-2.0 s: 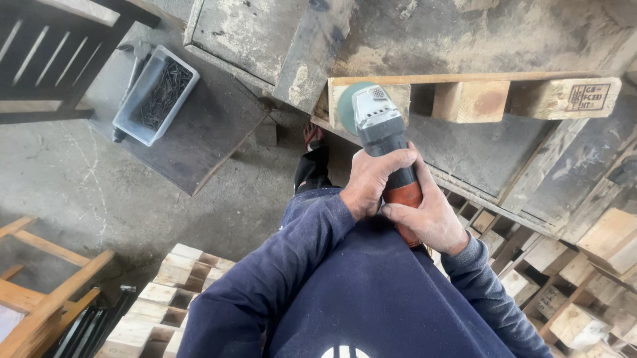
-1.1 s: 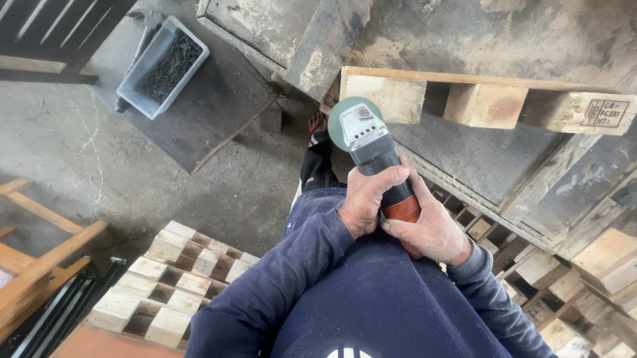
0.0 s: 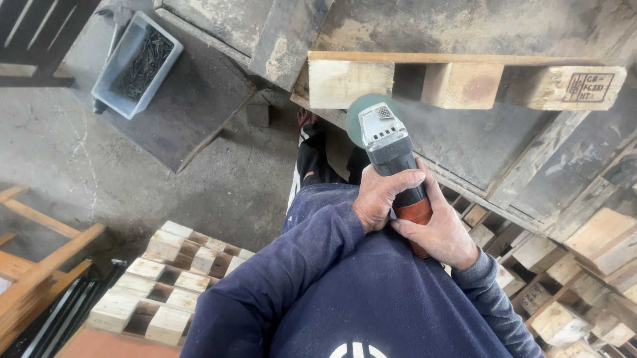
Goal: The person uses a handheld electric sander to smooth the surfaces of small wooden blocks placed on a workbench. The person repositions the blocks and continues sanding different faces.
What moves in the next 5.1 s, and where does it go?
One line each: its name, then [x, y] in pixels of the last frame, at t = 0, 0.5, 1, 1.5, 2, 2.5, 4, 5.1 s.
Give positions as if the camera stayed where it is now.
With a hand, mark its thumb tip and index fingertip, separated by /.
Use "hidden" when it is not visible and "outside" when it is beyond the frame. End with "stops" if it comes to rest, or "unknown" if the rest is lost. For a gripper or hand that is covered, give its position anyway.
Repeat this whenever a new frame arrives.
orange and black angle grinder with green sanding disc: [395, 166] [408, 168] [432, 172] [374, 166] [396, 173] [404, 171] [368, 154] [423, 163]
left hand: [419, 175]/[417, 165] [432, 179]/[428, 168] [456, 189]/[452, 176] [396, 177]/[394, 167] [420, 184]/[416, 172] [429, 185]/[425, 173] [388, 161]/[391, 153] [446, 178]/[443, 164]
right hand: [397, 223]/[421, 159] [405, 225]/[435, 163] [415, 229]/[457, 172] [380, 229]/[401, 162] [395, 231]/[423, 169] [402, 230]/[433, 168] [372, 214]/[398, 147] [403, 222]/[452, 159]

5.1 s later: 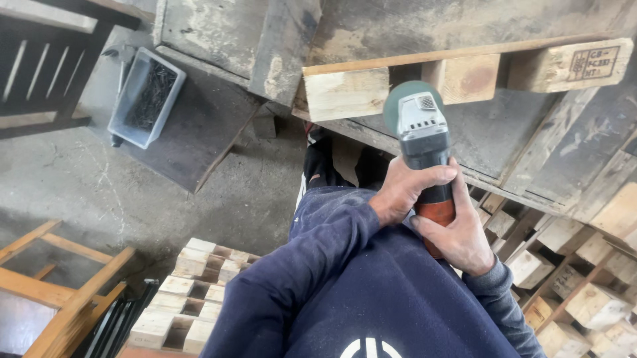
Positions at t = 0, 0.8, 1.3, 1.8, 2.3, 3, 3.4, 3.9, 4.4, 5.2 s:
orange and black angle grinder with green sanding disc: [426, 159] [371, 160] [409, 158] [353, 146] [385, 149] [390, 146] [364, 142] [390, 143] [410, 144] [351, 159]
left hand: [450, 171]/[446, 158] [390, 165]/[392, 157] [434, 167]/[431, 157] [370, 146]/[370, 138] [406, 154]/[408, 147] [412, 155]/[408, 146] [382, 144]/[384, 138] [411, 148]/[408, 139] [430, 149]/[427, 142] [368, 161]/[373, 154]
right hand: [413, 218]/[453, 152] [382, 217]/[402, 152] [402, 216]/[441, 153] [368, 205]/[381, 132] [390, 208]/[415, 141] [391, 206]/[423, 141] [372, 202]/[393, 131] [393, 201]/[417, 135] [405, 200]/[437, 140] [364, 219]/[382, 147]

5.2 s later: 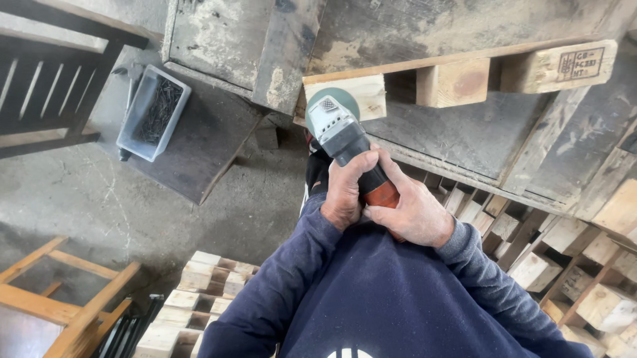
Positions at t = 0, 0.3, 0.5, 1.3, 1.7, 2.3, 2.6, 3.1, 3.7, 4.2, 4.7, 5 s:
orange and black angle grinder with green sanding disc: [354, 155] [376, 155] [391, 158] [407, 161] [413, 161] [397, 154] [383, 136] [360, 151] [391, 144] [400, 170] [394, 152] [403, 154]
left hand: [371, 155]/[375, 150] [395, 159]/[396, 151] [409, 160]/[409, 154] [432, 161]/[429, 153] [436, 161]/[432, 156] [421, 151]/[419, 144] [405, 142]/[404, 137] [380, 143]/[379, 135] [413, 150]/[412, 145] [424, 165]/[422, 157] [416, 163]/[414, 157] [428, 166]/[426, 159]
right hand: [371, 213]/[383, 143] [389, 213]/[404, 146] [398, 213]/[417, 147] [409, 213]/[427, 149] [411, 212]/[437, 155] [402, 208]/[424, 147] [390, 194]/[413, 133] [370, 201]/[381, 131] [396, 201]/[424, 144] [401, 219]/[423, 156] [400, 211]/[422, 148] [407, 215]/[434, 156]

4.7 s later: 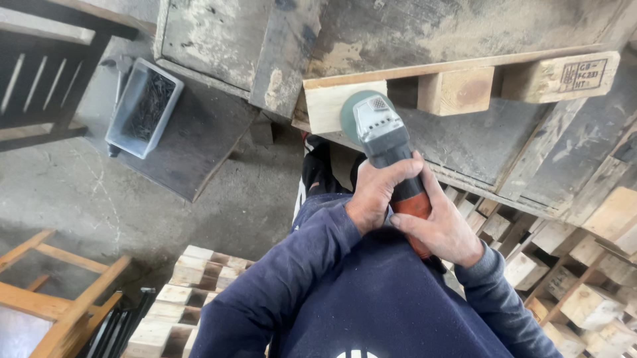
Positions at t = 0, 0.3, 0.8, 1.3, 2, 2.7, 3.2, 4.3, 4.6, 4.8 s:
orange and black angle grinder with green sanding disc: [392, 161] [401, 163] [407, 183] [398, 166] [418, 173] [343, 140] [403, 176] [506, 155] [493, 142] [491, 145]
left hand: [415, 174]/[413, 167] [427, 178]/[425, 169] [435, 185]/[431, 176] [422, 176]/[420, 169] [441, 188]/[436, 175] [358, 143]/[363, 132] [427, 181]/[423, 171] [537, 149]/[524, 141] [526, 143]/[512, 134] [526, 145]/[510, 137]
right hand: [397, 224]/[422, 158] [405, 227]/[433, 165] [406, 236]/[432, 176] [398, 225]/[427, 160] [411, 234]/[440, 172] [358, 201]/[377, 135] [405, 233]/[429, 168] [519, 205]/[530, 130] [516, 197]/[519, 126] [513, 198]/[517, 127]

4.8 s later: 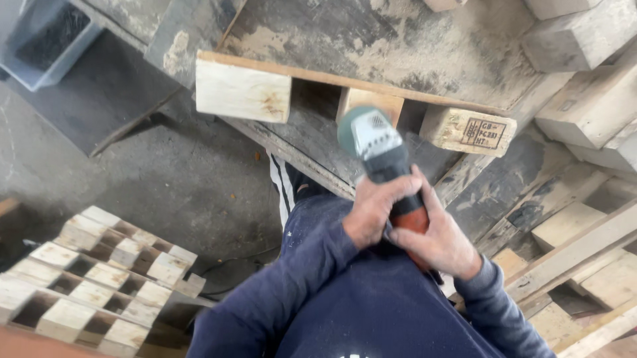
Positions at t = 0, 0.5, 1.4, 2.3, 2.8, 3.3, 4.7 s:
orange and black angle grinder with green sanding disc: [389, 175] [377, 169] [382, 178] [404, 185] [398, 162] [409, 160] [387, 166]
left hand: [416, 184]/[409, 172] [397, 178]/[396, 167] [407, 185]/[402, 174] [426, 195]/[419, 181] [422, 170]/[420, 157] [430, 168]/[429, 158] [402, 184]/[400, 182]
right hand: [394, 233]/[419, 164] [387, 231]/[406, 163] [390, 238]/[412, 166] [411, 242]/[431, 175] [406, 220]/[429, 153] [405, 218]/[438, 152] [354, 216]/[407, 181]

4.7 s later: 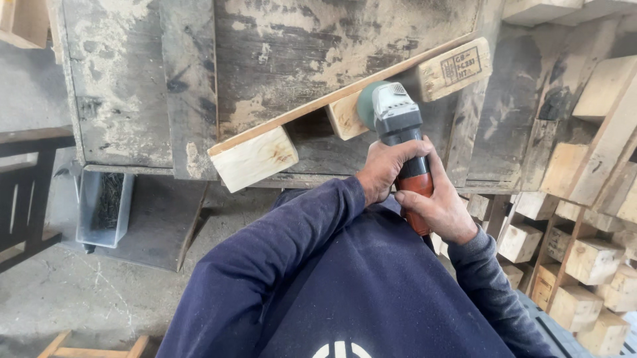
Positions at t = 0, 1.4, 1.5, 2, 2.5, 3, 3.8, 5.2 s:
orange and black angle grinder with green sanding disc: [404, 145] [393, 155] [391, 146] [424, 169] [423, 167] [443, 164] [446, 150] [412, 148]
left hand: [425, 153]/[422, 152] [412, 150]/[407, 144] [412, 148]/[408, 142] [449, 168]/[442, 161] [452, 168]/[442, 159] [470, 165]/[460, 157] [475, 151]/[467, 145] [439, 152]/[433, 147]
right hand: [403, 200]/[428, 147] [418, 203]/[410, 131] [420, 197]/[416, 129] [449, 218]/[444, 154] [455, 213]/[442, 148] [467, 211]/[462, 147] [469, 201]/[471, 136] [445, 200]/[436, 134]

